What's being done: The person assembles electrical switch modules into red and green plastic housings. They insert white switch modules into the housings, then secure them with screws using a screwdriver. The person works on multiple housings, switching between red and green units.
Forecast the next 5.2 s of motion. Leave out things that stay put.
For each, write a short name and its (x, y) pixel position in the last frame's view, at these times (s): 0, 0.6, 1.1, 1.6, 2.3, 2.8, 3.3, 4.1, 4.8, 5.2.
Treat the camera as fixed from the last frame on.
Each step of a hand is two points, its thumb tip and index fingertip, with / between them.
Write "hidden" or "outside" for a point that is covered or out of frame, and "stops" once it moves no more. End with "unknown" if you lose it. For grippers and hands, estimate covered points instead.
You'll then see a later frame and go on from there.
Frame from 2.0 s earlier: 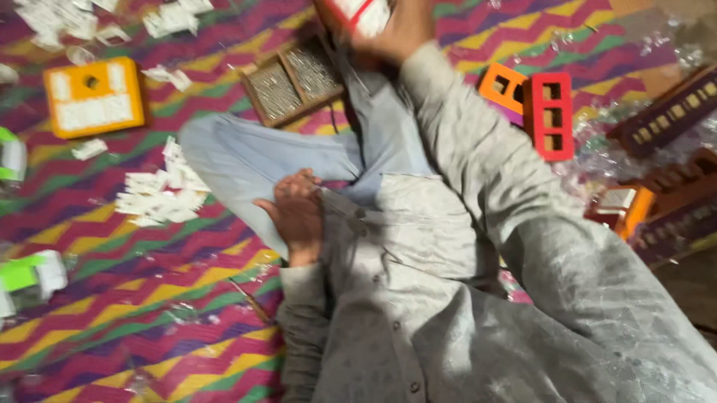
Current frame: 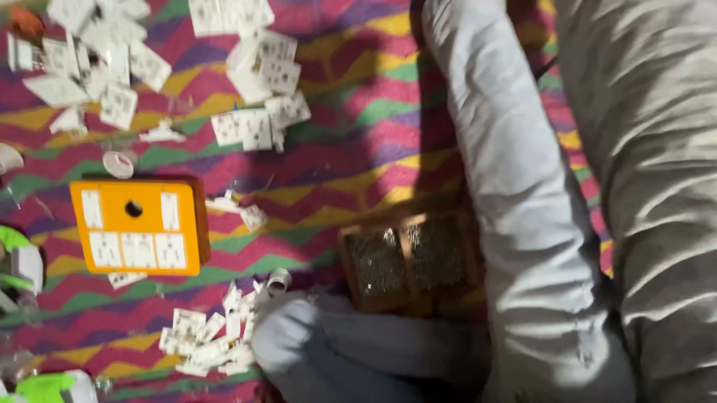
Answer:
green three-slot faceplate: hidden hidden (526, 63) (360, 145) (398, 137) (379, 137) (342, 179) (357, 201) outside outside
wooden back box with orange sides: hidden hidden (447, 103) (372, 194) (353, 188) (353, 188) (348, 192) (341, 200) outside outside

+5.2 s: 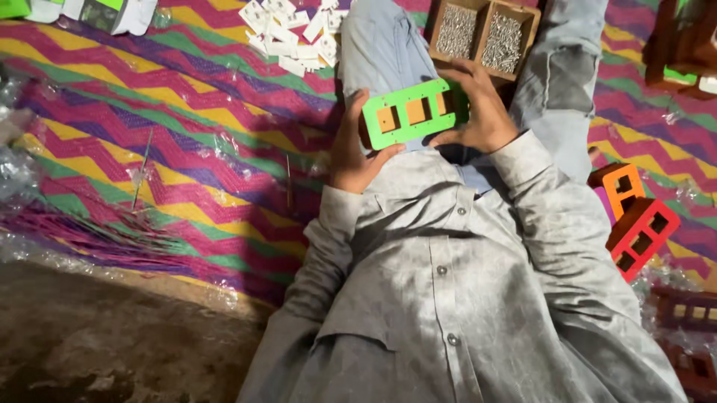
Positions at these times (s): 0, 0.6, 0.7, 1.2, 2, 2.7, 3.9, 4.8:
green three-slot faceplate: (412, 112) (414, 119) (415, 119) (415, 120) (413, 120) (411, 117) (408, 123) (461, 134)
wooden back box with orange sides: (412, 110) (412, 113) (413, 114) (413, 115) (412, 117) (411, 116) (406, 118) (457, 121)
left hand: (398, 150)/(361, 100) (400, 155)/(366, 105) (400, 155)/(364, 104) (401, 154)/(359, 101) (397, 158)/(357, 106) (392, 157)/(353, 104) (393, 154)/(358, 103) (431, 157)/(408, 92)
right hand: (431, 145)/(441, 72) (440, 140)/(459, 73) (442, 140)/(459, 74) (442, 142)/(459, 76) (441, 142)/(459, 77) (438, 142)/(456, 74) (433, 139)/(438, 87) (473, 150)/(511, 106)

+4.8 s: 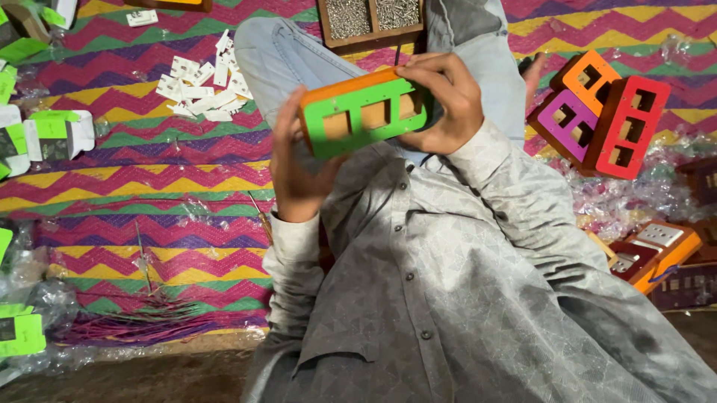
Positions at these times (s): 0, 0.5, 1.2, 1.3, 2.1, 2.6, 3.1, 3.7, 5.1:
green three-slot faceplate: (367, 118) (362, 94) (430, 124) (459, 137) (656, 120) (415, 88) (417, 63) (389, 69) (371, 74)
wooden back box with orange sides: (362, 105) (345, 84) (402, 125) (428, 131) (581, 117) (653, 111) stops
left hand: (353, 150)/(290, 106) (366, 130)/(330, 101) (389, 163)/(384, 114) (419, 163)/(413, 102) (351, 137)/(332, 119) (355, 110)/(375, 91) (359, 91)/(364, 78) (355, 116)/(358, 100) (342, 94)/(338, 67)
right hand: (394, 124)/(401, 70) (371, 147)/(396, 71) (397, 133)/(437, 66) (436, 135)/(492, 72) (676, 113)/outside (431, 81)/(466, 33) (277, 113)/(264, 82) (234, 83)/(231, 73) (359, 96)/(367, 79)

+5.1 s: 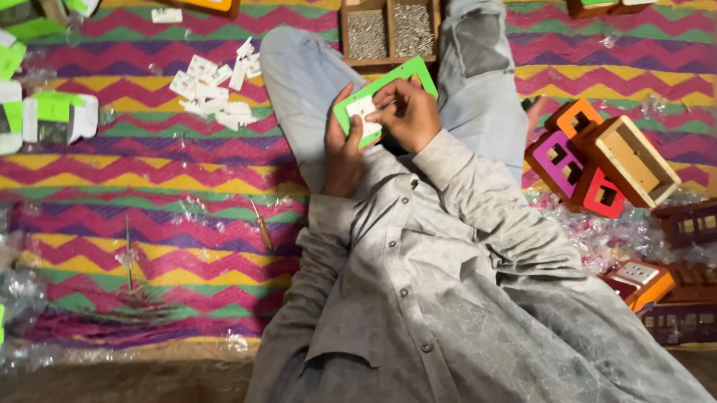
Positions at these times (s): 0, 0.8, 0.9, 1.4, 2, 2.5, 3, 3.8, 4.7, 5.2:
green three-slot faceplate: (383, 98) (382, 103) (379, 102) (380, 102) (388, 107) (395, 114) (398, 116) (389, 115) (410, 91) (314, 79)
white socket module: (363, 115) (359, 120) (355, 120) (356, 121) (367, 122) (371, 128) (376, 131) (369, 130) (384, 114) (334, 123)
left hand: (355, 113)/(352, 88) (346, 111)/(347, 95) (345, 113)/(347, 98) (344, 113)/(347, 97) (358, 116)/(358, 99) (363, 120)/(364, 102) (370, 123)/(373, 103) (358, 119)/(364, 101) (404, 133)/(372, 101) (324, 124)/(332, 106)
right hand: (369, 118)/(378, 103) (406, 45)/(410, 42) (405, 48)/(409, 44) (403, 37)/(407, 32) (398, 101)/(398, 97) (379, 120)/(379, 114) (377, 123)/(380, 116) (372, 113)/(400, 78) (457, 49)/(442, 74) (377, 32)/(378, 38)

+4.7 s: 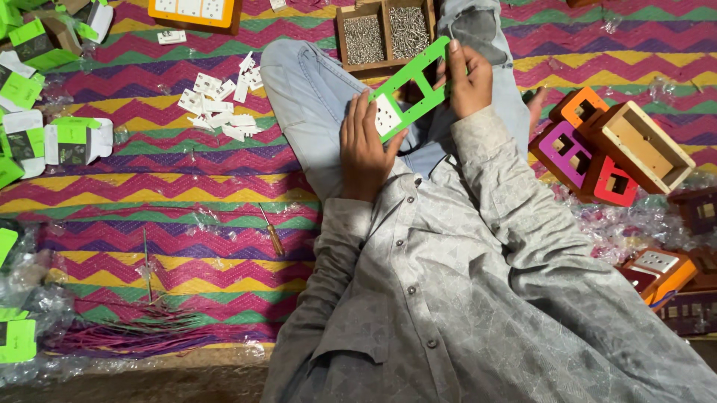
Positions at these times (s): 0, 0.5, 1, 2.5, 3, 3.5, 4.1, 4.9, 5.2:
green three-slot faceplate: (410, 90) (315, 84) (286, 101) (323, 83) (325, 85) (325, 87) stops
white socket module: (385, 114) (337, 126) (317, 130) (349, 117) stops
left hand: (406, 132)/(373, 102) (328, 128)/(335, 110) (278, 138)/(328, 110) (309, 120)/(341, 91) (311, 118)/(342, 92) (312, 121)/(340, 92) (308, 120)/(336, 89) (308, 120)/(337, 91) (306, 121)/(342, 94)
right hand: (454, 45)/(442, 71) (375, 35)/(376, 40) (368, 47)/(375, 44) (366, 110)/(361, 101) (365, 112)/(358, 103) (365, 113)/(356, 104) (362, 130)/(367, 114) (371, 113)/(372, 106) (391, 110)/(387, 108)

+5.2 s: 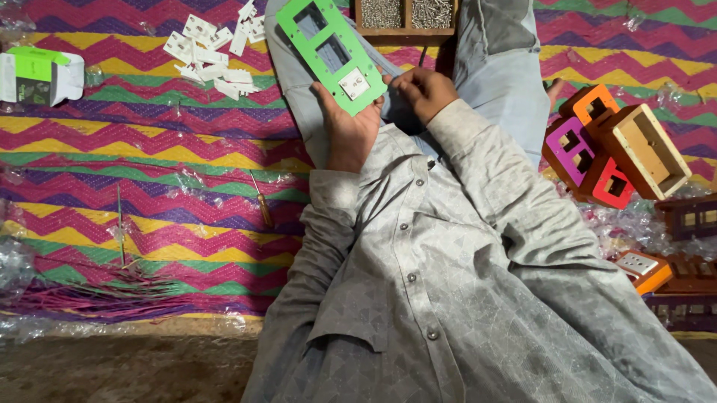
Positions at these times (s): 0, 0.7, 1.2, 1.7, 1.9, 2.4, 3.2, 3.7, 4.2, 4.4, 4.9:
green three-slot faceplate: (330, 52) (337, 56) (338, 52) (339, 52) (338, 51) (338, 50) (350, 62) (353, 70) (342, 73) (341, 73) (333, 70)
white socket module: (354, 84) (357, 87) (360, 86) (361, 85) (360, 86) (361, 85) (363, 85) (364, 87) (357, 94) (357, 98) (353, 100)
left hand: (311, 84)/(354, 58) (316, 84)/(359, 60) (320, 82)/(363, 60) (320, 82)/(366, 63) (320, 82)/(364, 61) (320, 81)/(367, 60) (326, 82)/(369, 63) (326, 84)/(374, 65) (316, 91)/(368, 70) (315, 94)/(369, 74) (313, 96)/(367, 78)
right hand: (402, 83)/(398, 81) (396, 125)/(397, 123) (400, 123)/(406, 120) (400, 122)/(405, 117) (399, 120)/(405, 117) (402, 123)/(405, 121) (415, 130)/(415, 119) (413, 121)/(414, 117) (406, 136)/(403, 131) (405, 143)/(401, 138) (381, 133)/(376, 120)

